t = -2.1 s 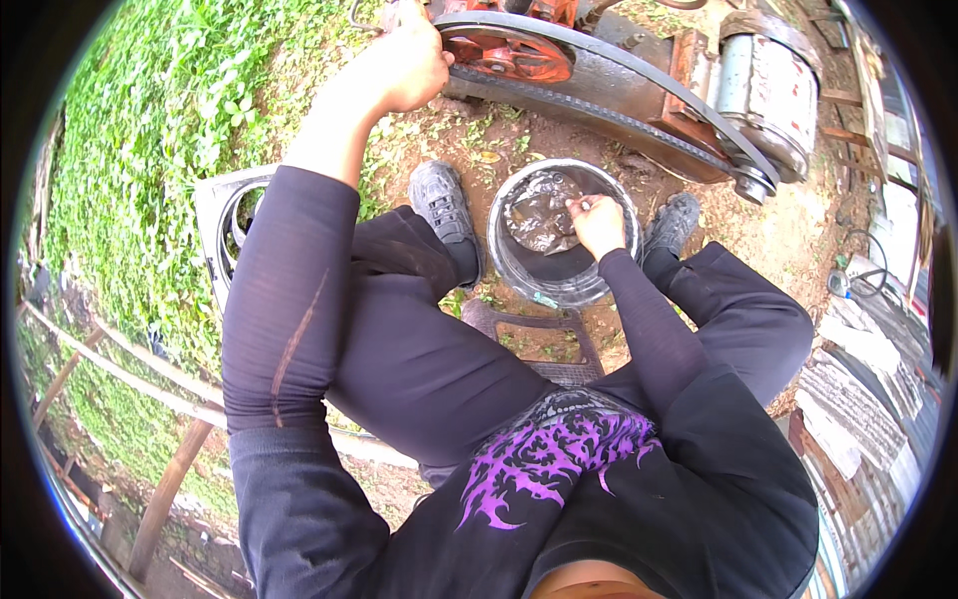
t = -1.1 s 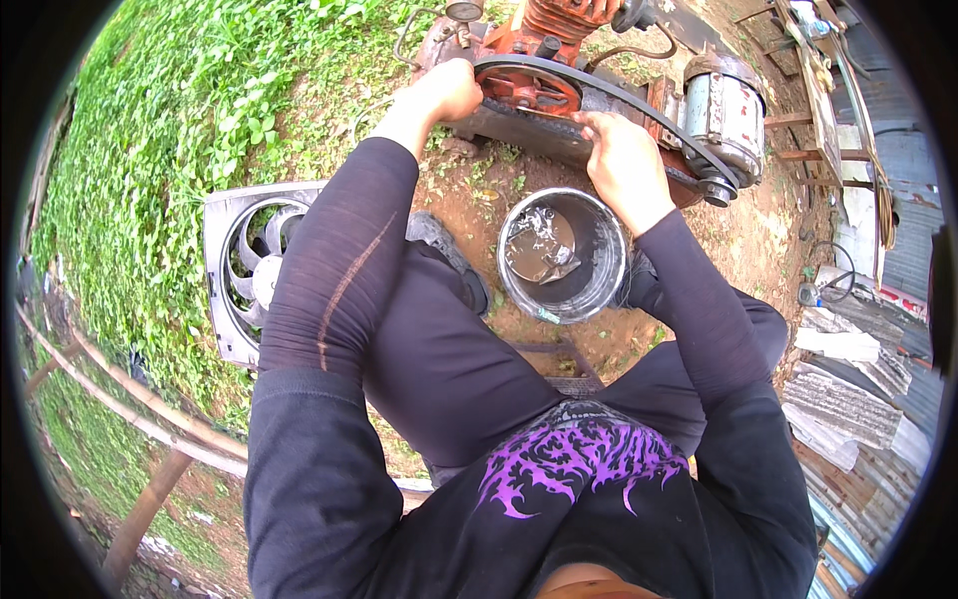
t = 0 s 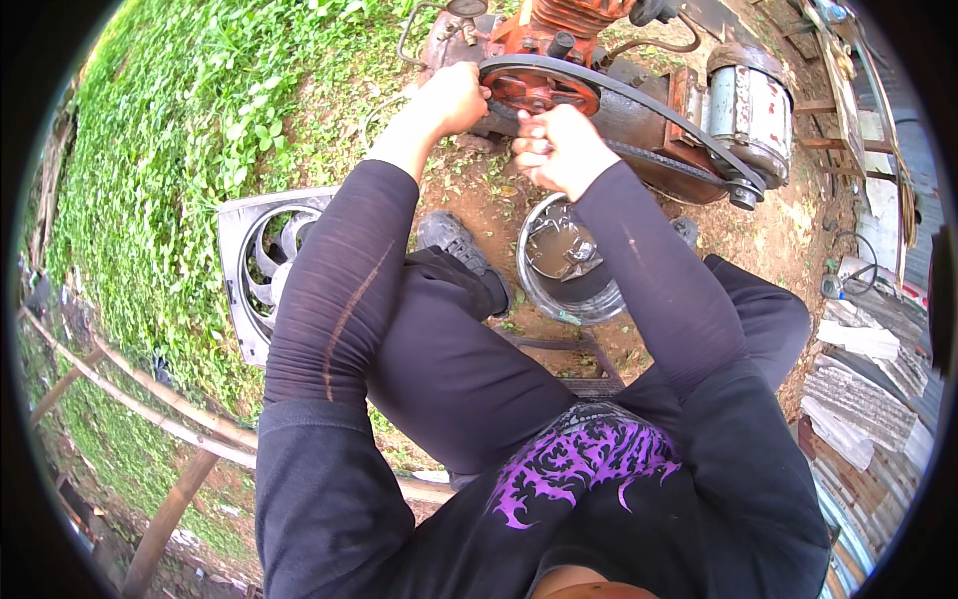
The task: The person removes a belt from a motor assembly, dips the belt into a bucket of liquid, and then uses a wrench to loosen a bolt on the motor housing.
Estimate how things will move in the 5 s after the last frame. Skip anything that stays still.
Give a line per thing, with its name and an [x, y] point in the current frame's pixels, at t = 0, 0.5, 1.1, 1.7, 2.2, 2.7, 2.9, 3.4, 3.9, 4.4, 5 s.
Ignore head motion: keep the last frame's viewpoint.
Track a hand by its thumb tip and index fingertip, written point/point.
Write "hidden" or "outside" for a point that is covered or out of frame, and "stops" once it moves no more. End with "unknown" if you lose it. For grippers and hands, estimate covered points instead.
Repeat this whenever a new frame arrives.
steel combination wrench: [509, 114] [526, 116] [520, 105] [475, 124] [471, 119] [463, 116] [459, 111] [484, 104] [527, 173] [538, 121] [495, 106]
left hand: [479, 88]/[474, 86] [479, 92]/[478, 88] [479, 95]/[460, 96] [470, 97]/[457, 81] [469, 93]/[467, 50] [463, 85]/[455, 76] [458, 78]/[455, 73] [456, 79]/[457, 73] [466, 83]/[464, 71] stops
right hand: [532, 124]/[526, 118] [560, 142]/[561, 136] [543, 115]/[529, 125] [480, 130]/[469, 146] [475, 131]/[462, 157] [462, 121]/[439, 145] [457, 123]/[434, 144] [490, 114]/[475, 126] [562, 209]/[545, 206] [569, 145]/[573, 145] [512, 131]/[511, 130]

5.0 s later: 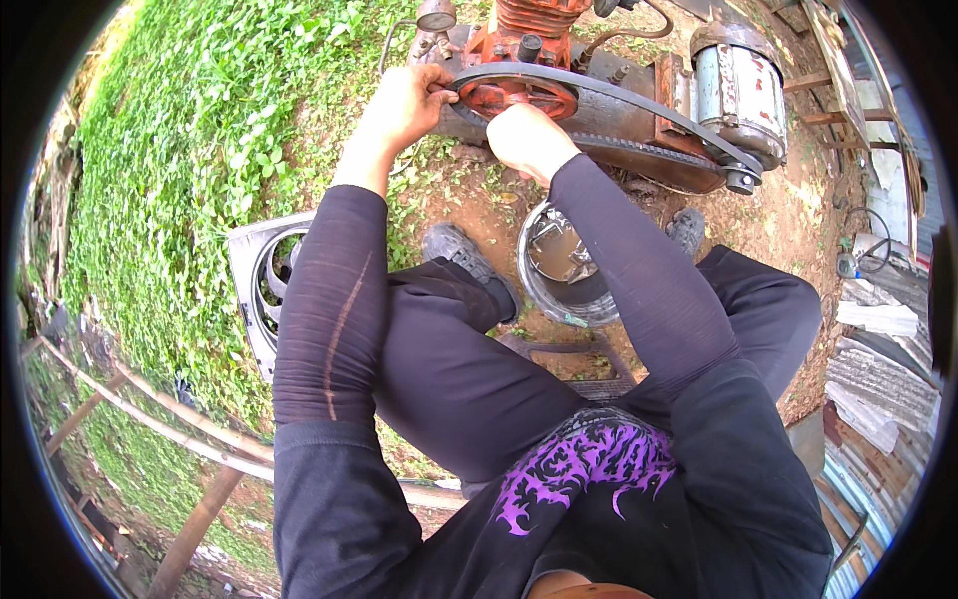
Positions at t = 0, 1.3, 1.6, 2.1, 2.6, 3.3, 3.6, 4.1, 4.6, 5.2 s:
black toothed V-belt: [617, 93] [650, 101] [638, 96] [623, 95] [621, 93] [632, 100] [603, 88] [621, 91] [629, 101] [499, 67]
steel combination wrench: [479, 117] [512, 111] [494, 116] hidden hidden hidden hidden [502, 121] [489, 118] [497, 114]
left hand: [451, 93]/[448, 82] [462, 100]/[449, 87] [463, 102]/[449, 85] [463, 100]/[470, 75] [464, 102]/[464, 85] [471, 112]/[466, 96] [472, 114]/[469, 94] [469, 105]/[463, 98] [478, 109]/[481, 122] [481, 109]/[480, 119]
right hand: [498, 141]/[497, 139] [539, 109]/[538, 107] [516, 110]/[529, 115] [509, 111]/[511, 111] [519, 128]/[519, 123] [508, 118]/[511, 114] [510, 120]/[522, 115] [519, 134]/[529, 133] [515, 129]/[519, 124] [521, 106]/[531, 101]

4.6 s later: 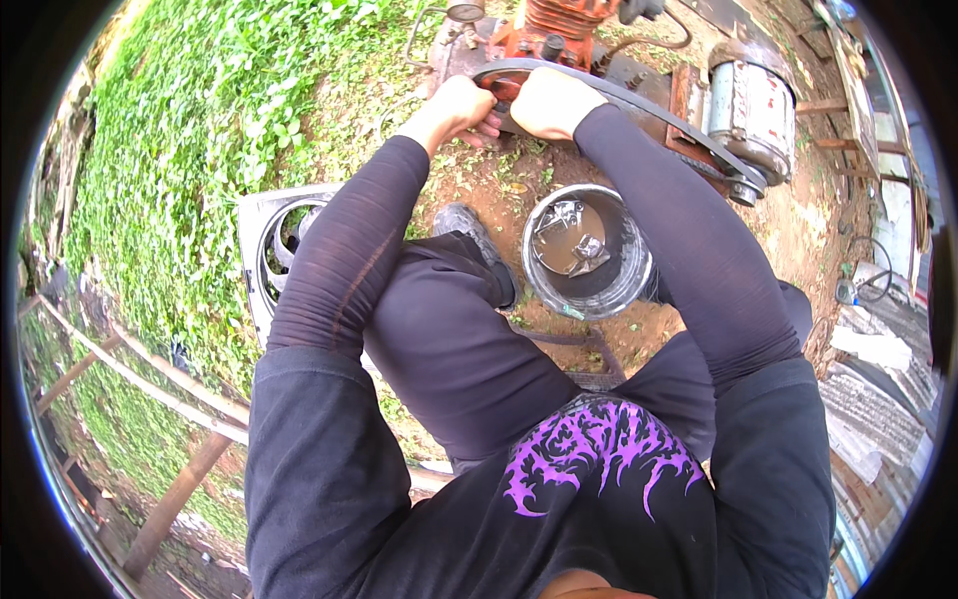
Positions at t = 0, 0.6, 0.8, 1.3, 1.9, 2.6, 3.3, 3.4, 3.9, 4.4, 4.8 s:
black toothed V-belt: [641, 103] [518, 60] [518, 61] [528, 57] [519, 61] [641, 96] [634, 94] [634, 93] [627, 101] [631, 102] [633, 94]
steel combination wrench: [504, 108] [513, 105] [518, 106] [521, 103] [515, 104] [503, 103] [516, 118] [515, 113] [503, 112] [500, 116] [482, 121]
left hand: [494, 99]/[496, 111] [497, 99]/[494, 109] [500, 97]/[494, 112] [502, 97]/[495, 108] [498, 96]/[493, 100] [485, 94]/[484, 91] [480, 96]/[475, 91] [478, 94]/[473, 91] [466, 89]/[470, 87] [469, 89]/[464, 82] [467, 90]/[456, 89]
right hand: [529, 120]/[533, 116] [536, 99]/[546, 95] [540, 94]/[549, 93] [544, 96]/[550, 92] [537, 97]/[539, 91] [529, 117]/[535, 110] [526, 131]/[528, 136] [531, 124]/[530, 130] [528, 124]/[516, 121] [508, 139]/[503, 136] [488, 130]/[482, 142]

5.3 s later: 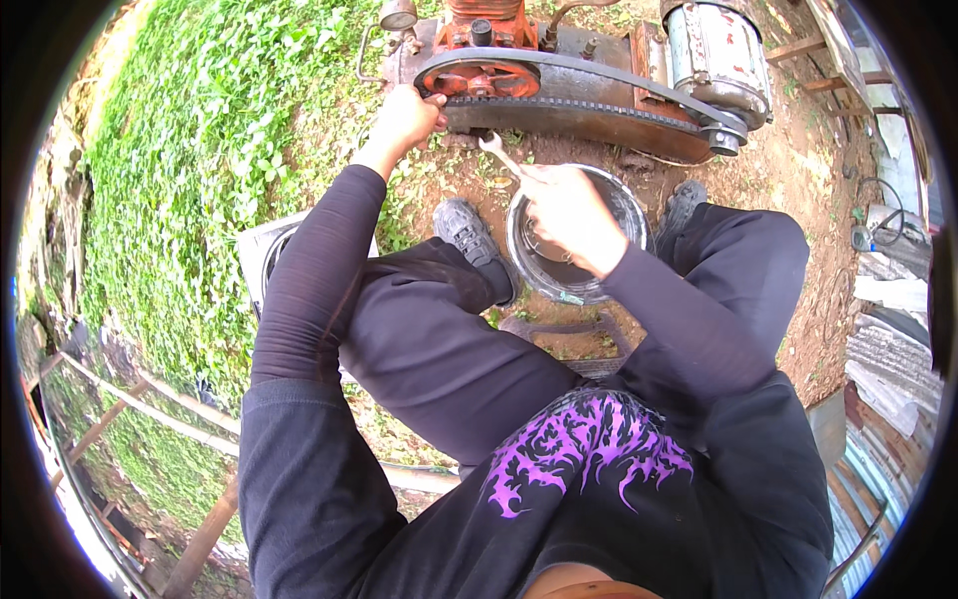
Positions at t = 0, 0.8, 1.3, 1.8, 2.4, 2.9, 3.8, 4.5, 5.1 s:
black toothed V-belt: [591, 66] [559, 63] [552, 61] [539, 69] [584, 69] [575, 61] [622, 68] [707, 56] outside
steel combination wrench: [512, 165] [587, 38] [559, 28] [546, 38] [622, 46] [663, 42] [749, 45] [802, 97] [805, 57]
left hand: [443, 100]/[438, 110] [436, 99]/[444, 98] [443, 104]/[456, 105] [435, 107]/[448, 107] [410, 84]/[405, 59] [416, 78]/[409, 59] [487, 58]/[469, 41] [629, 59]/[616, 44] [438, 37]/[427, 35]
right hand: [526, 185]/[517, 195] [609, 69]/[627, 61] [590, 64]/[594, 54] [575, 72]/[581, 66] [643, 95]/[646, 64] [672, 89]/[673, 61] [721, 70]/[722, 54] [780, 106]/[788, 107] [760, 55]/[778, 63]

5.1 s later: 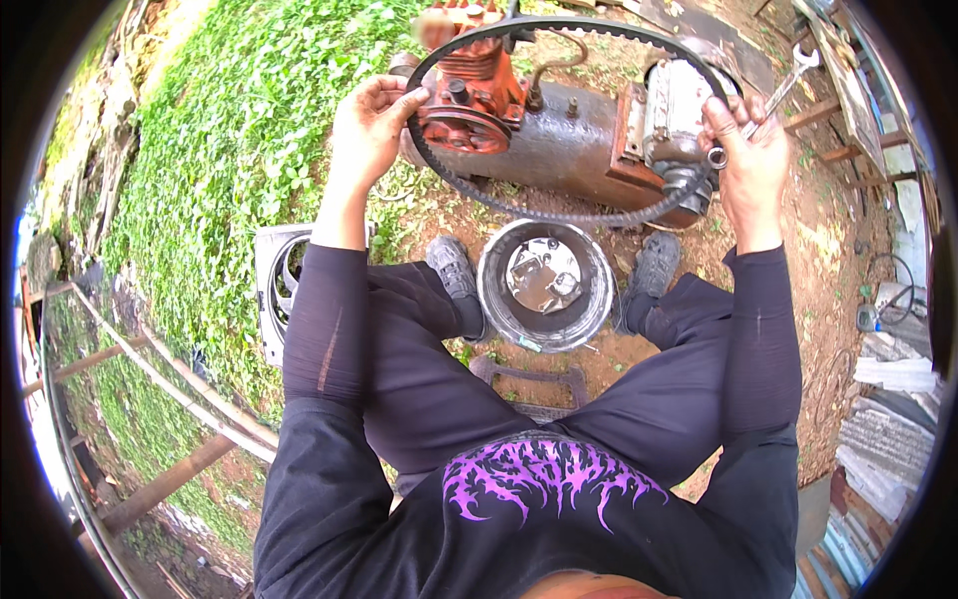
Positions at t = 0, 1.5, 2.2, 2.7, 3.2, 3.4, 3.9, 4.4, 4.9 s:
black toothed V-belt: [569, 22] [510, 28] [516, 46] [528, 101] [540, 114] [544, 119] [568, 126] [577, 117] [582, 104]
steel combination wrench: [769, 102] [656, 75] [710, 76] [669, 89] [673, 115] [691, 126] [732, 143] [748, 115] [749, 105]
left hand: [421, 92]/[416, 89] [337, 64]/[355, 74] [406, 105]/[397, 89] [411, 130]/[404, 113] [404, 130]/[409, 119] [407, 128]/[410, 116] [402, 120]/[408, 108] [407, 100]/[438, 126] [391, 116]/[437, 119]
right hand: [716, 105]/[740, 112] [639, 128]/[649, 119] [665, 105]/[688, 110] [650, 150]/[660, 135] [659, 172]/[673, 152] [674, 176]/[689, 161] [704, 196]/[718, 172] [714, 173]/[734, 156] [710, 153]/[733, 129]

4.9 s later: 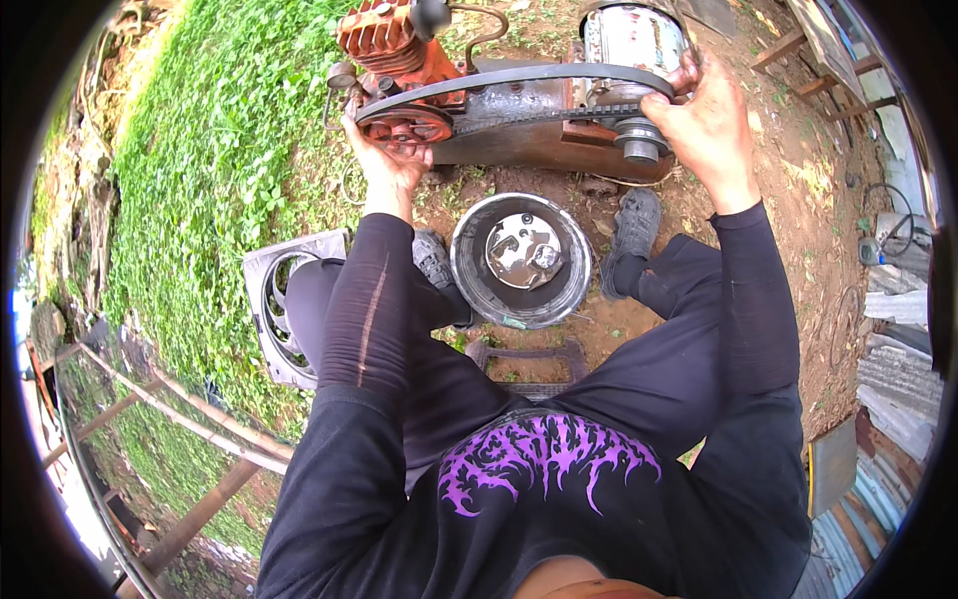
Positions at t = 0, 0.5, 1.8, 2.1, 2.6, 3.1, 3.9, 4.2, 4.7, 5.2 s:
black toothed V-belt: [516, 73] [514, 107] [518, 103] [515, 102] [511, 113] [518, 104] [513, 108] stops
steel combination wrench: [689, 37] [696, 93] [695, 104] [689, 100] [692, 117] [691, 105] [692, 102] [697, 100] [697, 107] [689, 109]
left hand: [339, 124]/[388, 116] [461, 142]/[479, 142] [588, 144]/[587, 155] [591, 144]/[590, 154] [591, 148]/[592, 158] [586, 142]/[596, 153] [597, 144]/[610, 159] [604, 143]/[617, 156] [614, 157]/[644, 158] [608, 161]/[606, 173]
right hand: [654, 96]/[677, 67] [650, 160]/[672, 138] [655, 158]/[677, 141] [654, 156]/[678, 138] [646, 166]/[678, 146] [652, 154]/[683, 130] [652, 156]/[689, 134] [655, 158]/[691, 138] [655, 169]/[692, 139] [649, 172]/[681, 137]

